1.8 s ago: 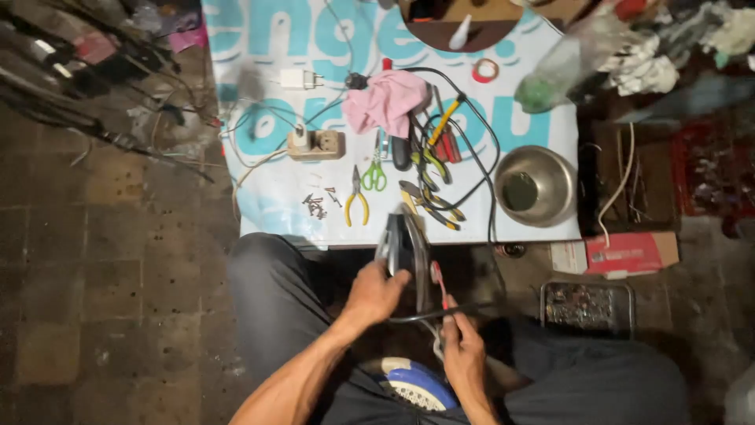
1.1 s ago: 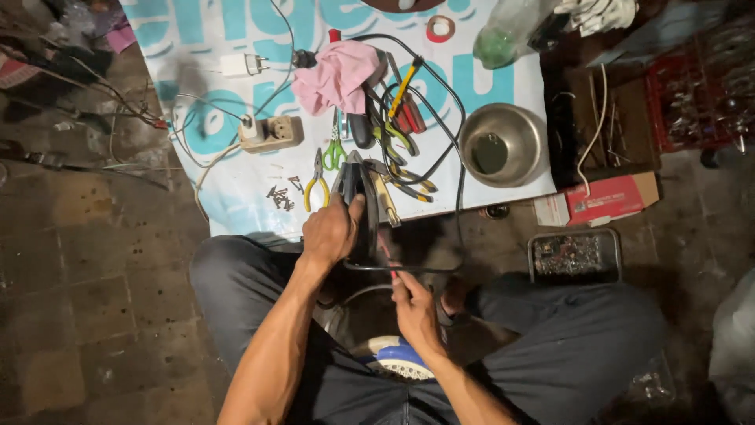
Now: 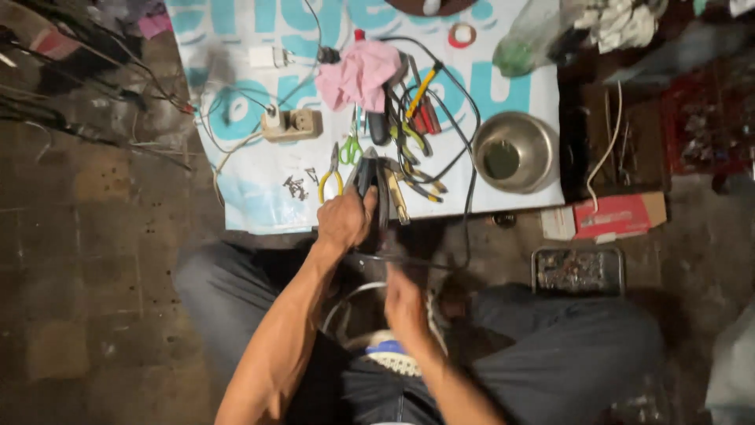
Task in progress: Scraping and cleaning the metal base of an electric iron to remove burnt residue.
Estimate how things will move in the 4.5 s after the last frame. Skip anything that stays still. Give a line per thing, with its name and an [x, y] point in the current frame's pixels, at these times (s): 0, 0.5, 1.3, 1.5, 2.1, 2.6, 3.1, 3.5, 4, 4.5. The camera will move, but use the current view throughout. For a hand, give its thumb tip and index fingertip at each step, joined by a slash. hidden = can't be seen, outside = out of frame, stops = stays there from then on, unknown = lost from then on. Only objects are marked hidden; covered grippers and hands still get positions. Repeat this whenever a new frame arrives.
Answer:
black electric iron: [368, 198] [369, 202] [371, 208] [368, 206] [366, 209] [362, 211] [361, 211] stops
red toothbrush: [388, 250] hidden hidden hidden hidden hidden [372, 177] [388, 191] [374, 185] [375, 183]
left hand: [373, 190]/[355, 206] [372, 189]/[353, 206] [372, 197]/[354, 214] [371, 195]/[352, 208] [370, 193]/[350, 205] [367, 196]/[347, 209] [365, 195]/[346, 212] [364, 198]/[345, 209] [364, 205]/[343, 220] [363, 204]/[344, 221]
right hand: [390, 282]/[384, 269] [390, 232]/[383, 221] [390, 233]/[385, 215] [384, 214]/[382, 192] [388, 210]/[380, 194] [389, 225]/[384, 206] [384, 200]/[375, 187] [393, 217]/[387, 213] [387, 202]/[377, 200] [387, 203]/[376, 199]

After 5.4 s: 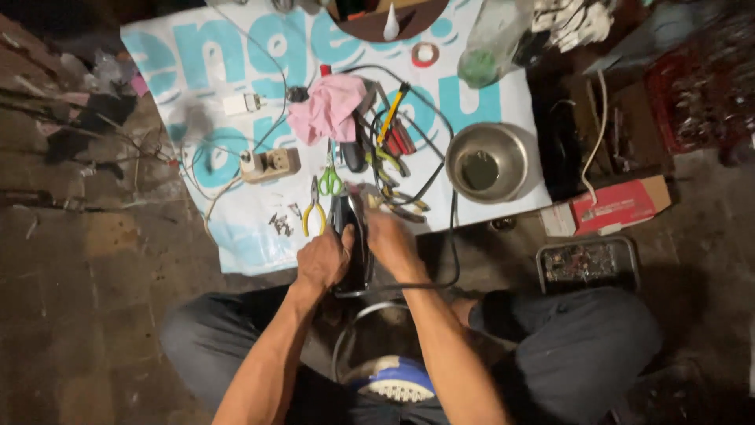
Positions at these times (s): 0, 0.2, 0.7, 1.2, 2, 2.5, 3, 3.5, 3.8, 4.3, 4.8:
red toothbrush: [360, 205] [365, 227] [378, 281] [375, 295] [372, 298] [374, 296] [378, 279] hidden hidden hidden hidden
right hand: [370, 223]/[362, 219] [379, 240]/[375, 239] [381, 301]/[375, 294] [371, 310]/[371, 294] [364, 317]/[369, 301] [373, 317]/[369, 307] [375, 299]/[373, 289] [381, 267]/[375, 262] [380, 255]/[375, 249] [380, 287]/[373, 286] [385, 247]/[380, 241]

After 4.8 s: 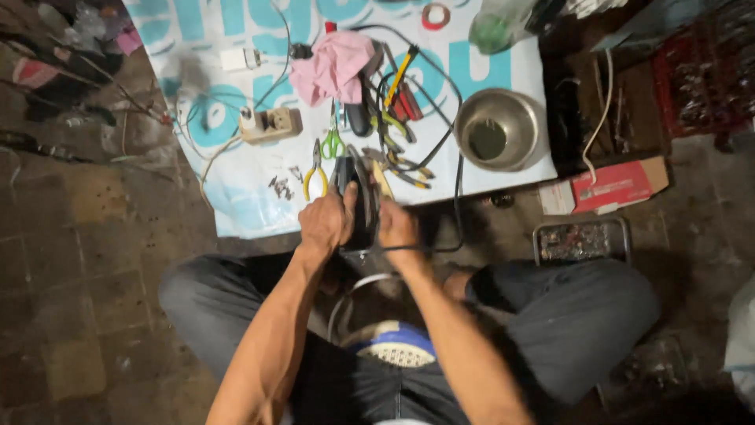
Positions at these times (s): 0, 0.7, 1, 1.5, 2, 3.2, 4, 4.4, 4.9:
red toothbrush: hidden [374, 256] [370, 262] [368, 223] [365, 184] [361, 165] [363, 161] [363, 160] [369, 168]
right hand: [383, 214]/[378, 207] [370, 271]/[371, 257] [368, 282]/[370, 267] [377, 217]/[376, 207] [374, 201]/[366, 191] [378, 186]/[373, 186] [379, 200]/[378, 205] [375, 177]/[370, 173] [384, 189]/[379, 191]

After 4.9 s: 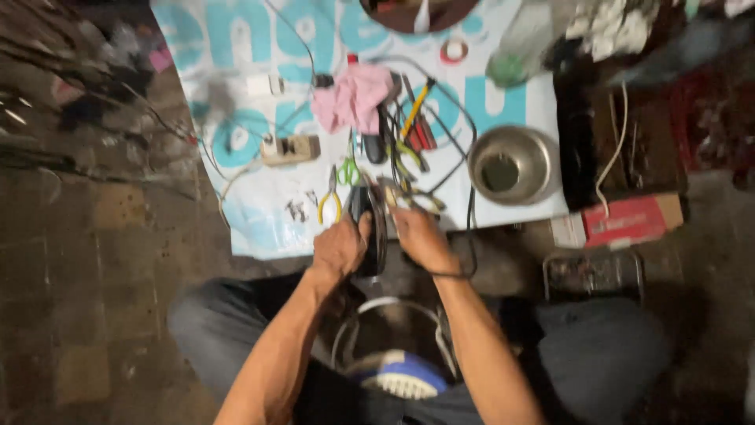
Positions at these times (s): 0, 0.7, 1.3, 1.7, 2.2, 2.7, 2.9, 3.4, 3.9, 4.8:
red toothbrush: [385, 198] [387, 219] [385, 221] [383, 223] [386, 231] [380, 220] [388, 253] [386, 262] stops
right hand: [398, 220]/[393, 222] [396, 238]/[394, 230] [384, 232]/[380, 226] [391, 247]/[385, 237] [386, 257]/[383, 245] [390, 241]/[385, 233] [398, 279]/[393, 268] [385, 276]/[381, 269] [390, 288]/[386, 278] [382, 290]/[380, 282]

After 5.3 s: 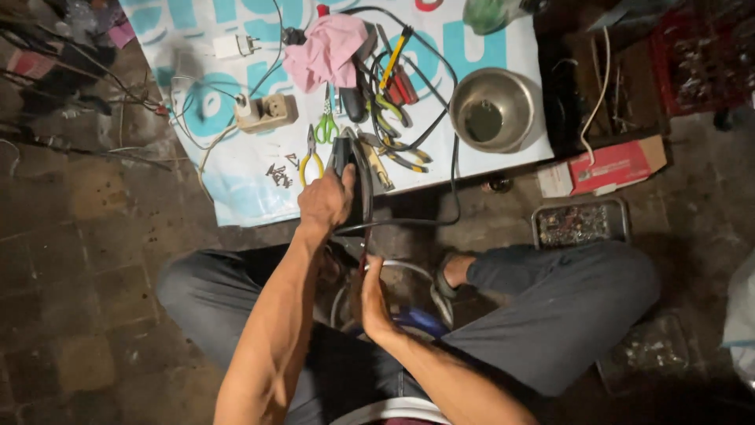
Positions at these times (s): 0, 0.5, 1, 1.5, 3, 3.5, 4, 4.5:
red toothbrush: [365, 257] [377, 236] [365, 256] [365, 254] [366, 153] [362, 144] [367, 149] [404, 217]
left hand: [351, 168]/[337, 187] [350, 172]/[336, 194] [351, 168]/[336, 190] [348, 166]/[337, 188] [355, 177]/[338, 194] [357, 179]/[342, 195] [355, 175]/[342, 195] [362, 182]/[346, 187]
right hand: [367, 247]/[354, 262] [372, 245]/[372, 237] [360, 271]/[360, 263] [357, 274]/[360, 262] [377, 181]/[370, 174] [374, 171]/[371, 162] [379, 177]/[373, 167] [413, 247]/[403, 215]

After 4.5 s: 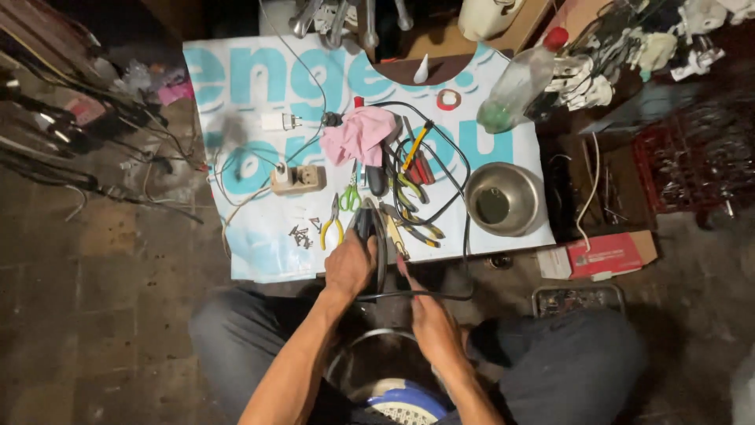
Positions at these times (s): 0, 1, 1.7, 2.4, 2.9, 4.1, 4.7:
black electric iron: [369, 248] [312, 248] [307, 256] [300, 261] [323, 265] [324, 280] [305, 273]
red toothbrush: [407, 276] hidden [413, 209] stops
pink cloth: [359, 136] [359, 136] [411, 187] [428, 325] [346, 287] [302, 240] [347, 291]
left hand: [371, 241]/[355, 244] [267, 250]/[296, 255] [247, 251]/[281, 257] [234, 278]/[280, 282] [269, 266]/[306, 284] [289, 262]/[326, 286] [250, 261]/[287, 282]
right hand: [416, 306]/[408, 275] [371, 143]/[396, 103] [435, 189]/[449, 167] [446, 341]/[474, 314] [346, 297]/[355, 283] [300, 238]/[288, 229] [359, 316]/[339, 299]

